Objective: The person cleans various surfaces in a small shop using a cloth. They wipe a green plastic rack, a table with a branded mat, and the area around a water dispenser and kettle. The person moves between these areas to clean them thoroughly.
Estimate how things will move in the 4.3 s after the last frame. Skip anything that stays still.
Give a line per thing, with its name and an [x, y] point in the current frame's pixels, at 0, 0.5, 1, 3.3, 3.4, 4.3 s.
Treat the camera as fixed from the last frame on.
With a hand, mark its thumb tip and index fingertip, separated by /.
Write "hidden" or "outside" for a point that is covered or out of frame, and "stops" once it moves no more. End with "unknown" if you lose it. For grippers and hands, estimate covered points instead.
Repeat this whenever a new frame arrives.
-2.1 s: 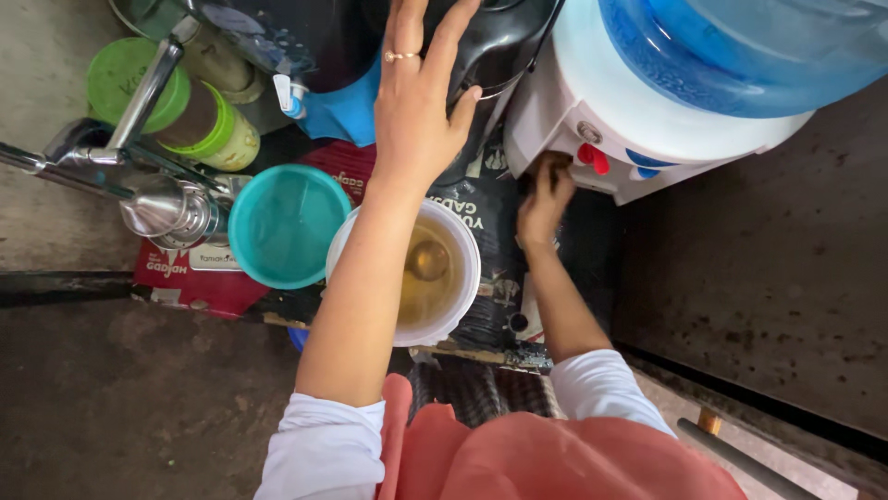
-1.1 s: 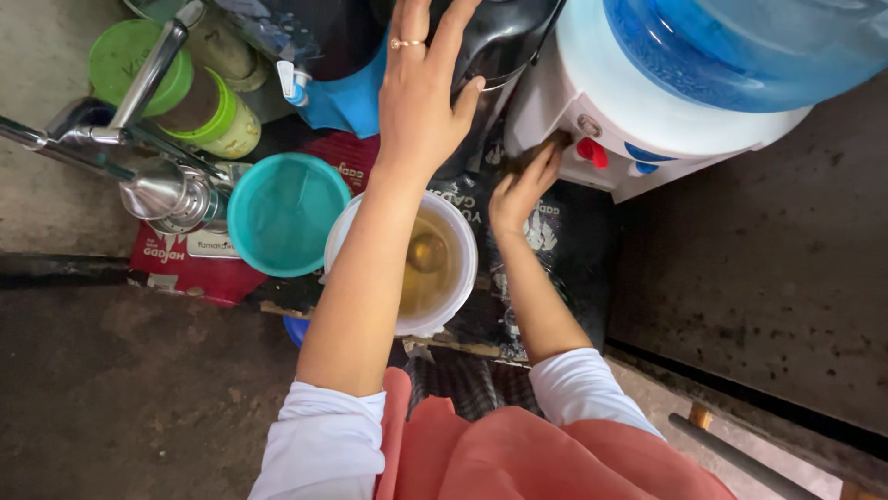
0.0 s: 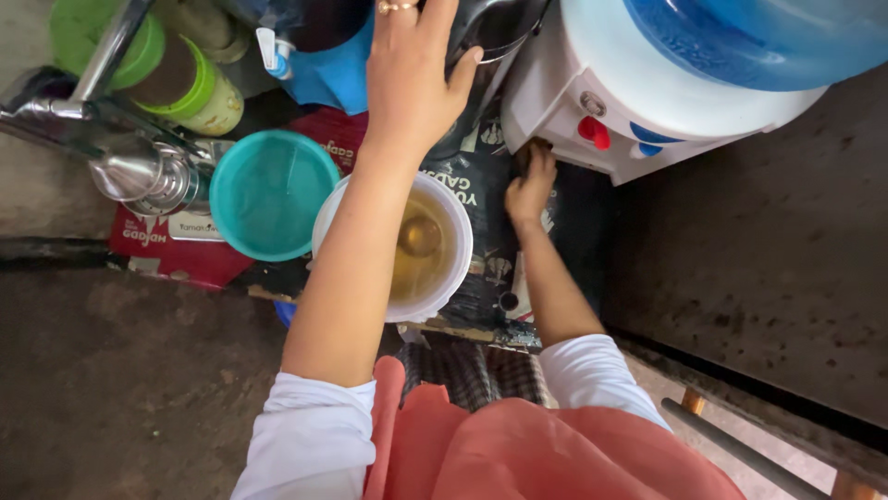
brown cleaning cloth: [530, 157] [537, 74] [536, 154] [596, 249] [579, 266] [603, 291]
left hand: [473, 53]/outside [477, 50]/outside [477, 56]/outside [494, 33]/outside [509, 38]/outside [566, 284]/[553, 238]
right hand: [522, 178]/[531, 144] [537, 126]/[521, 95] [496, 137]/[498, 103] [616, 255]/[624, 234] [596, 261]/[596, 242] [652, 282]/[619, 246]

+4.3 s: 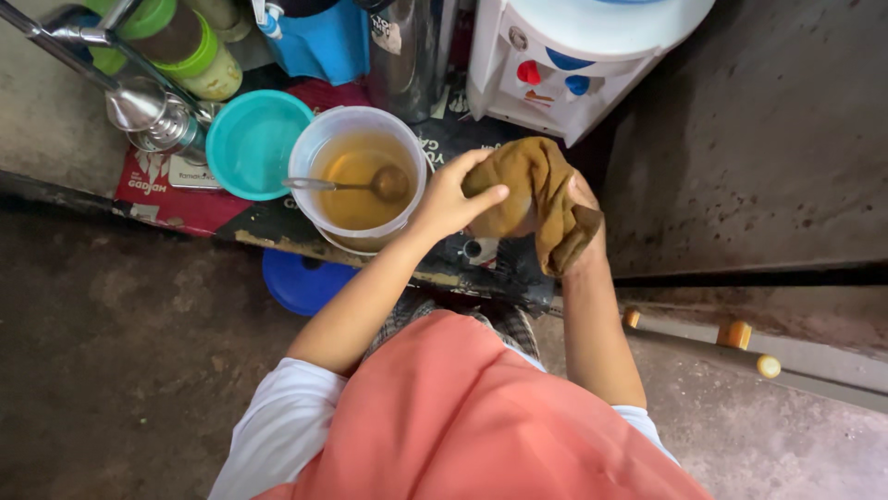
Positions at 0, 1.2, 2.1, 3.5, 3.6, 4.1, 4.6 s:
brown cleaning cloth: [534, 194] [531, 176] [603, 158] [489, 85] [532, 106] [580, 36] [586, 32]
left hand: [503, 190]/[491, 150] [480, 165]/[470, 156] [448, 148]/[453, 140] [395, 150]/[402, 145] [397, 146]/[405, 141] [389, 155]/[396, 148] [417, 148]/[426, 142]
right hand: [570, 179]/[547, 156] [577, 182]/[581, 181] [664, 138]/[652, 126] [499, 74]/[491, 63] [557, 82]/[546, 64] [545, 64]/[565, 16] [569, 66]/[579, 20]

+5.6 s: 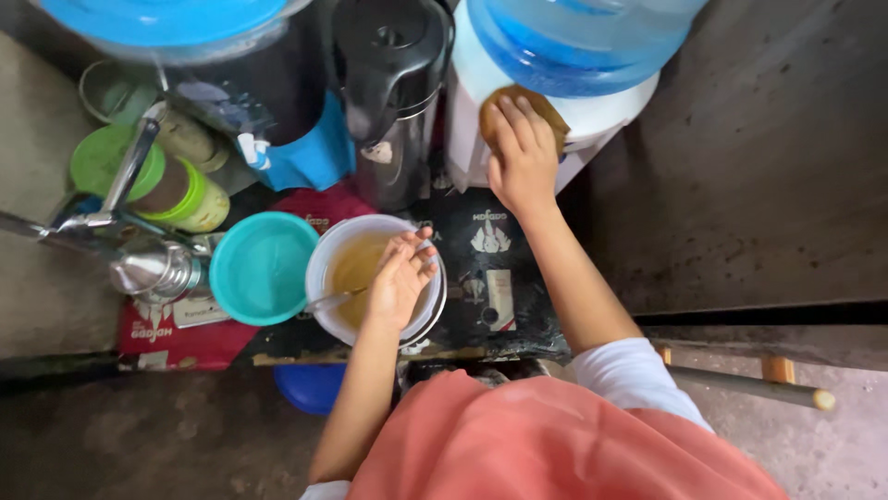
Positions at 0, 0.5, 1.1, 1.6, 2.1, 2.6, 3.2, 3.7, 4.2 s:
brown cleaning cloth: [520, 118] [619, 114] [579, 200] [472, 227] [484, 174] [476, 189] [510, 189] [516, 194] [546, 202]
left hand: [404, 249]/[409, 239] [411, 254]/[415, 246] [390, 302]/[394, 291] [383, 330]/[384, 315] [383, 329]/[386, 315] [407, 328]/[412, 313] [410, 331]/[415, 317] [425, 314]/[433, 302] [422, 323]/[431, 310]
right hand: [499, 150]/[497, 107] [632, 115]/[637, 84] [596, 212]/[604, 190] [478, 250]/[467, 235] [469, 189]/[483, 166] [468, 205]/[475, 178] [496, 215]/[497, 181] [499, 219]/[500, 186] [521, 218]/[542, 189]

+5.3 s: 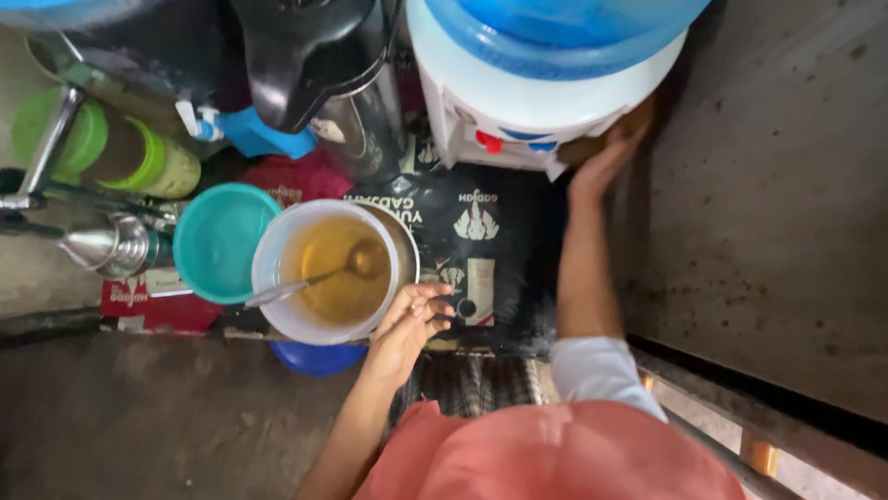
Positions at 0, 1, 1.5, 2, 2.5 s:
brown cleaning cloth: [599, 142] [580, 157] [557, 183] [582, 159] [517, 169]
left hand: [417, 308]/[431, 297] [441, 301]/[452, 290] [425, 314]/[437, 302] [431, 322]/[442, 309] [440, 316]/[452, 304]
right hand: [619, 139]/[637, 118] [556, 160]/[564, 137] [535, 202]/[543, 172] [595, 161]/[618, 143] [528, 165]/[542, 142]

